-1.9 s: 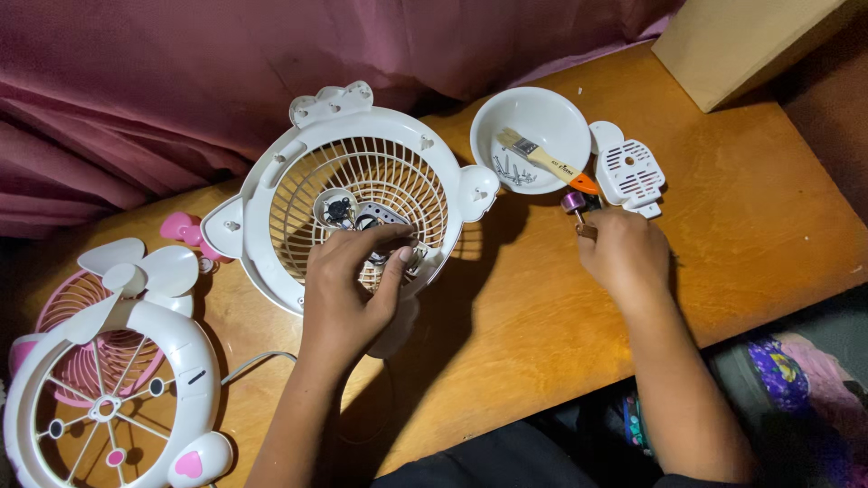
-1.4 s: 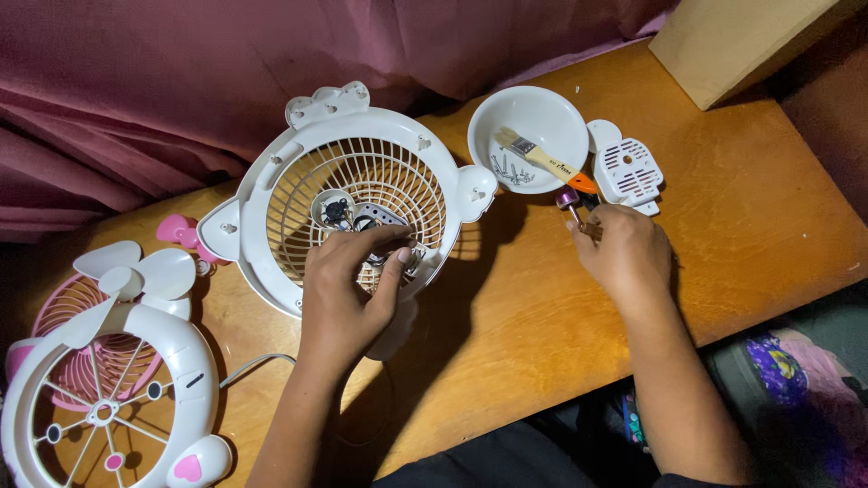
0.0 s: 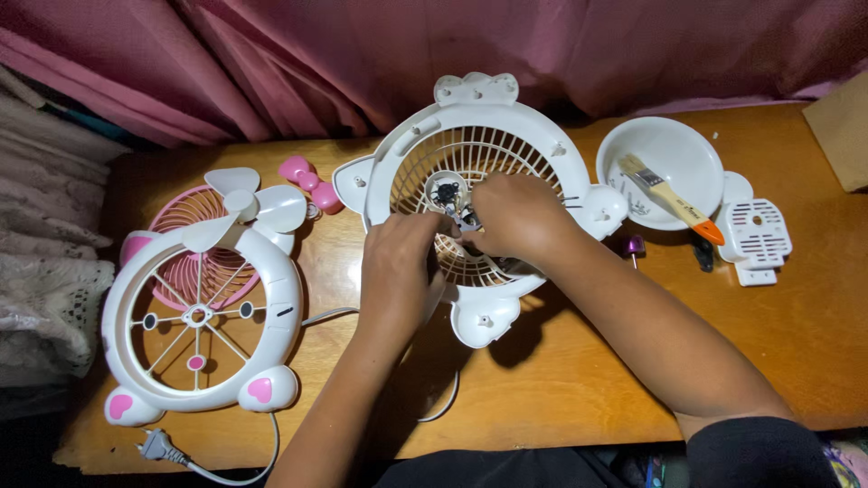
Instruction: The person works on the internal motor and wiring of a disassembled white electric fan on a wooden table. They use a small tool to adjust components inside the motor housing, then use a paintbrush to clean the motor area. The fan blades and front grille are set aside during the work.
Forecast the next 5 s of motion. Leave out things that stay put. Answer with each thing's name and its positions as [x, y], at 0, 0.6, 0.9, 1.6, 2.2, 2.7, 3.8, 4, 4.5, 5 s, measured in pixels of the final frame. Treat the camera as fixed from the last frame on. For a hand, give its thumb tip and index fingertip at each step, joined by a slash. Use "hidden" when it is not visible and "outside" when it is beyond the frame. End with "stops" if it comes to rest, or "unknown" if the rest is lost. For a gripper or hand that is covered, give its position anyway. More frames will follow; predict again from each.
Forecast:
metal motor stator with coil: [468, 220] [474, 213] [478, 186] [498, 178] [474, 166] [473, 174] [486, 191] [487, 192] [482, 199] [485, 218]
small amber-handled screwdriver: hidden hidden [514, 164] [551, 157] [513, 165] [509, 177] hidden hidden hidden hidden
black motor bearing bracket: hidden hidden [445, 223] [452, 223] hidden hidden [429, 198] [428, 198] [428, 202] [431, 204]
left hand: [434, 272]/[446, 234] [423, 256]/[435, 226] [441, 226]/[427, 199] [444, 249]/[443, 211] [454, 261]/[467, 249] [467, 251]/[465, 247] [423, 245]/[428, 219] [419, 242]/[427, 218] [421, 237]/[426, 222] [424, 240]/[431, 225]
right hand: [468, 244]/[494, 218] [466, 236]/[494, 200] [478, 201]/[490, 152] [512, 203]/[506, 139] [474, 195]/[492, 133] [472, 204]/[487, 142] [493, 221]/[496, 158] [493, 221]/[498, 157] [487, 234]/[482, 167] [499, 250]/[473, 192]

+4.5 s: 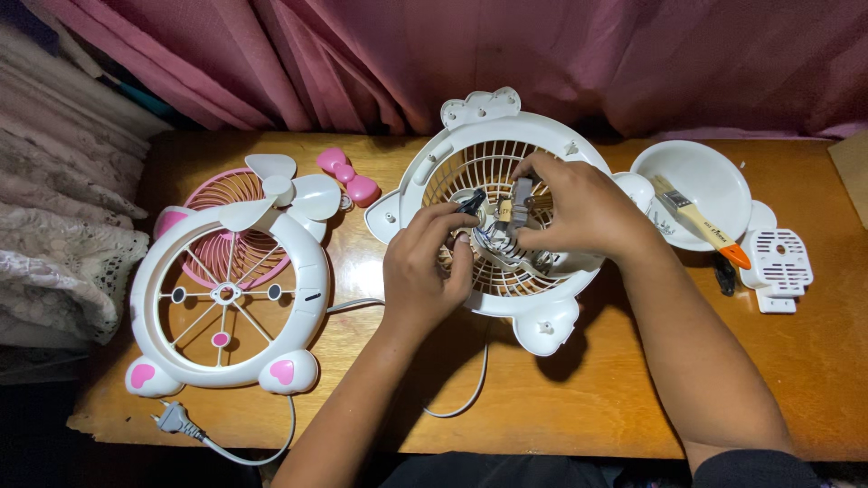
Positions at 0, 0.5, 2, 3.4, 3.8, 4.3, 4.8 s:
white fan rear housing with grille: [506, 216] [507, 216] [508, 215] [534, 210] [555, 209] stops
metal motor stator with coil: [517, 206] [519, 224] [529, 240] [551, 247] stops
small amber-handled screwdriver: hidden hidden hidden [715, 204] [681, 223] stops
paintbrush with orange-tipped handle: [698, 221] [698, 221] [698, 221] [698, 221] [698, 221] [728, 220] [790, 208]
black motor bearing bracket: [472, 203] [474, 206] [477, 209] [545, 217] [592, 215] [611, 213] [597, 214]
left hand: [462, 237]/[469, 222] [464, 240]/[472, 226] [467, 242]/[475, 228] [530, 250]/[539, 236] [573, 254]/[588, 235] [587, 255]/[606, 230] [582, 253]/[593, 232]
right hand: [522, 240]/[522, 175] [532, 257]/[511, 198] [561, 265]/[508, 210] [709, 213]/[728, 197] [680, 233]/[696, 222] [718, 234]/[740, 235] [781, 236]/[796, 230]

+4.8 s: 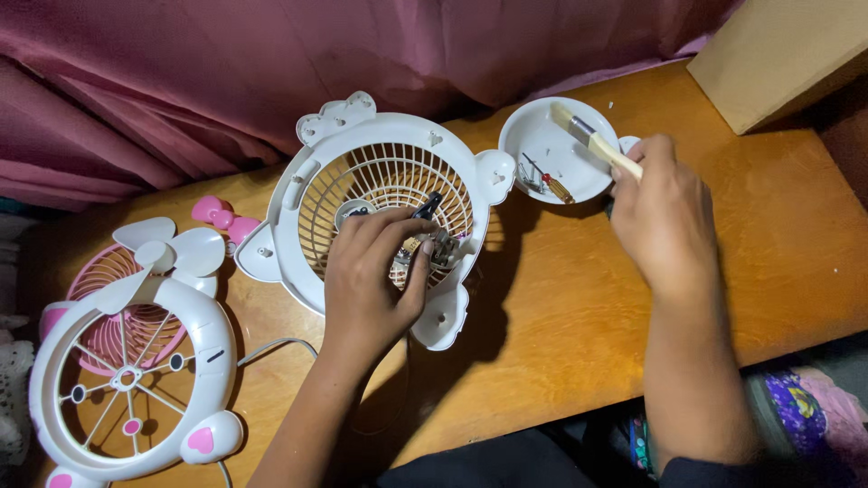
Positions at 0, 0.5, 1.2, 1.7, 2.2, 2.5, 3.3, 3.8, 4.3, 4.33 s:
purple rotor with metal shaft: [453, 245] [453, 245] [453, 245] [508, 244] [661, 167] [676, 164] [666, 171] [657, 173] [647, 176] [647, 176]
paintbrush with orange-tipped handle: [606, 149] [491, 264] [510, 255] [551, 269] [711, 158] [704, 153] [666, 165] [611, 153] [438, 178] [432, 174]
black motor bearing bracket: [426, 207] [407, 217] [378, 232] [390, 233] [439, 224] [467, 210] [470, 202] [445, 197] [377, 204] [372, 204]
left hand: [425, 248]/[426, 227] [409, 255]/[409, 238] [380, 266]/[377, 251] [390, 268]/[388, 256] [434, 260]/[436, 244] [461, 250]/[464, 231] [464, 239]/[466, 222] [420, 258]/[440, 216] [359, 225]/[350, 198] [357, 225]/[349, 199]
right hand: [623, 174]/[635, 164] [490, 282]/[499, 270] [527, 263]/[515, 248] [543, 240]/[548, 237] [711, 165]/[705, 146] [715, 155]/[716, 149] [674, 161]/[688, 151] [617, 183]/[625, 162] [462, 184]/[469, 169] [458, 180]/[467, 167]

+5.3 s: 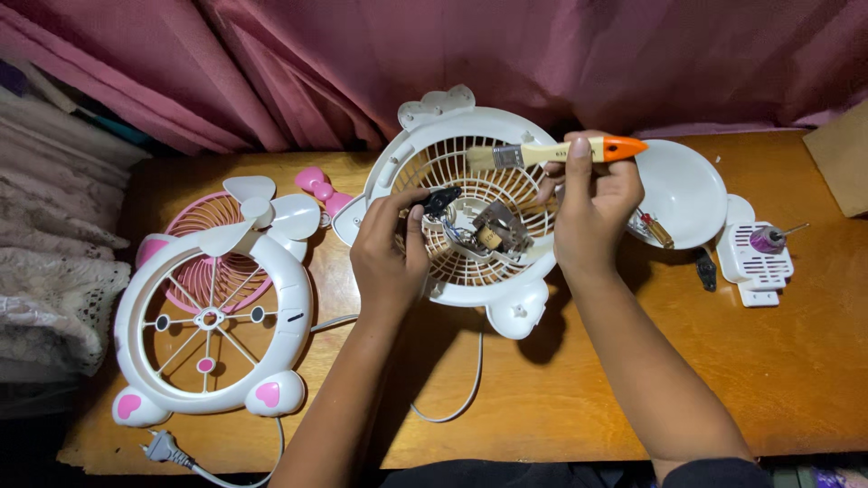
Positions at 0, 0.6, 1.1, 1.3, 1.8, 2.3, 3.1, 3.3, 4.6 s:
white fan rear housing with grille: [468, 207] [460, 176] [460, 184] [460, 182] [465, 177] [463, 169] [434, 152] [426, 144] [424, 139]
metal motor stator with coil: [499, 229] [499, 229] [499, 229] [490, 204] [489, 201] [492, 190] [467, 166] [452, 155] [455, 156]
paintbrush with orange-tipped handle: [559, 153] [572, 138] [525, 193] [527, 188] [514, 212] [524, 194] [503, 176] [491, 173] [504, 255]
black motor bearing bracket: [441, 201] [456, 174] [457, 199] [454, 197] [456, 197] [459, 191] [447, 186] [446, 188] [465, 202]
left hand: [418, 207]/[421, 192] [443, 195]/[434, 171] [445, 213]/[436, 192] [439, 216]/[431, 199] [443, 214]/[432, 200] [452, 211]/[437, 199] [439, 207]/[425, 195] [437, 204]/[423, 191] [444, 232]/[440, 218]
right hand: [578, 144]/[566, 146] [580, 128]/[574, 127] [536, 191]/[526, 184] [542, 203]/[534, 186] [505, 217]/[510, 198] [512, 199]/[520, 182] [488, 174]/[494, 164] [476, 168]/[483, 160] [481, 248]/[488, 234]

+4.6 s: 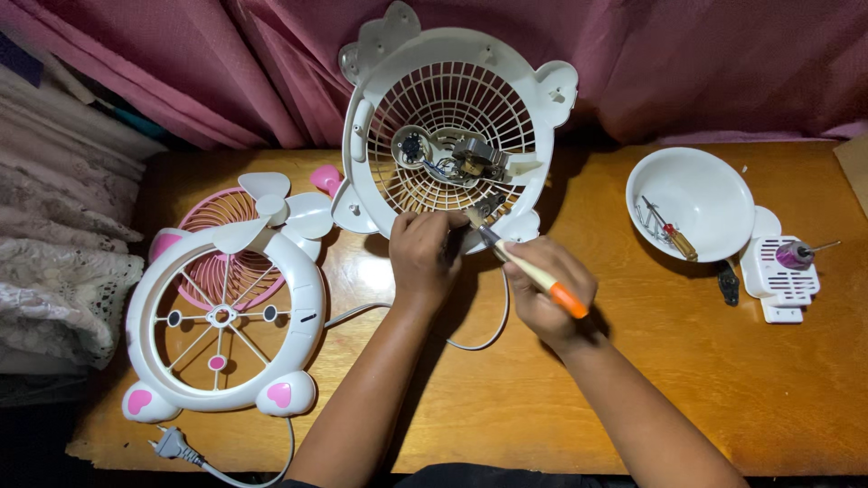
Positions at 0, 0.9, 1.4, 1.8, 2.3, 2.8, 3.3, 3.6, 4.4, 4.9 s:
paintbrush with orange-tipped handle: [526, 267] [546, 256] [538, 253] [533, 254] [537, 258] [535, 266] [539, 266] [539, 271] [528, 273] [532, 272]
right hand: [502, 259]/[510, 244] [521, 246]/[532, 230] [518, 249]/[525, 233] [514, 247]/[521, 235] [515, 249]/[517, 238] [498, 249]/[508, 238] [503, 243]/[514, 235] [503, 245]/[511, 237] [492, 250]/[495, 239] [498, 246]/[502, 238]

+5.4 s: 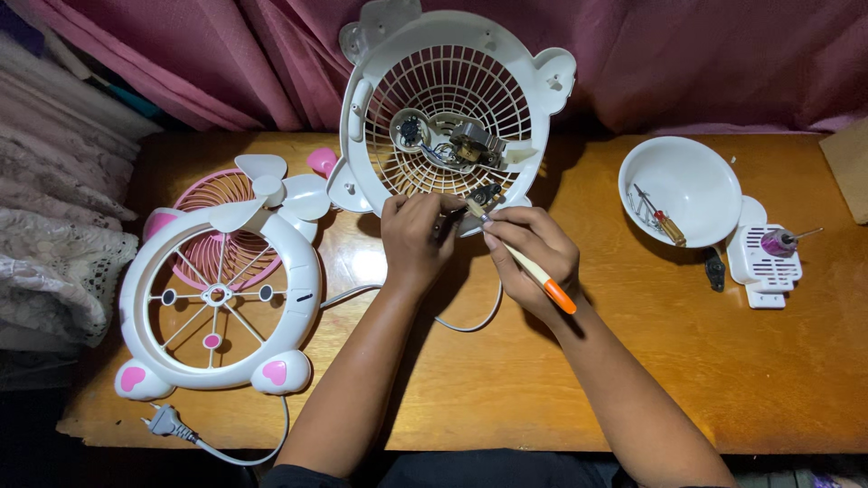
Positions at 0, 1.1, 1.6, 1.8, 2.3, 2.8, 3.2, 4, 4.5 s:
paintbrush with orange-tipped handle: [523, 259] [530, 251] [539, 248] [533, 253] [542, 248] [532, 244] [536, 247] [538, 242] [548, 243]
left hand: [460, 218]/[454, 206] [460, 220]/[454, 207] [457, 221]/[454, 207] [459, 221]/[454, 209] [459, 221]/[457, 207] [452, 217]/[456, 206] [455, 220]/[456, 208] [449, 233]/[457, 210] [454, 220]/[455, 208]
right hand: [487, 234]/[488, 225] [495, 226]/[499, 217] [509, 217]/[510, 211] [496, 228]/[496, 222] [507, 221]/[520, 212] [502, 222]/[508, 213] [508, 220]/[514, 211] [511, 214]/[516, 209] [519, 211]/[526, 200]

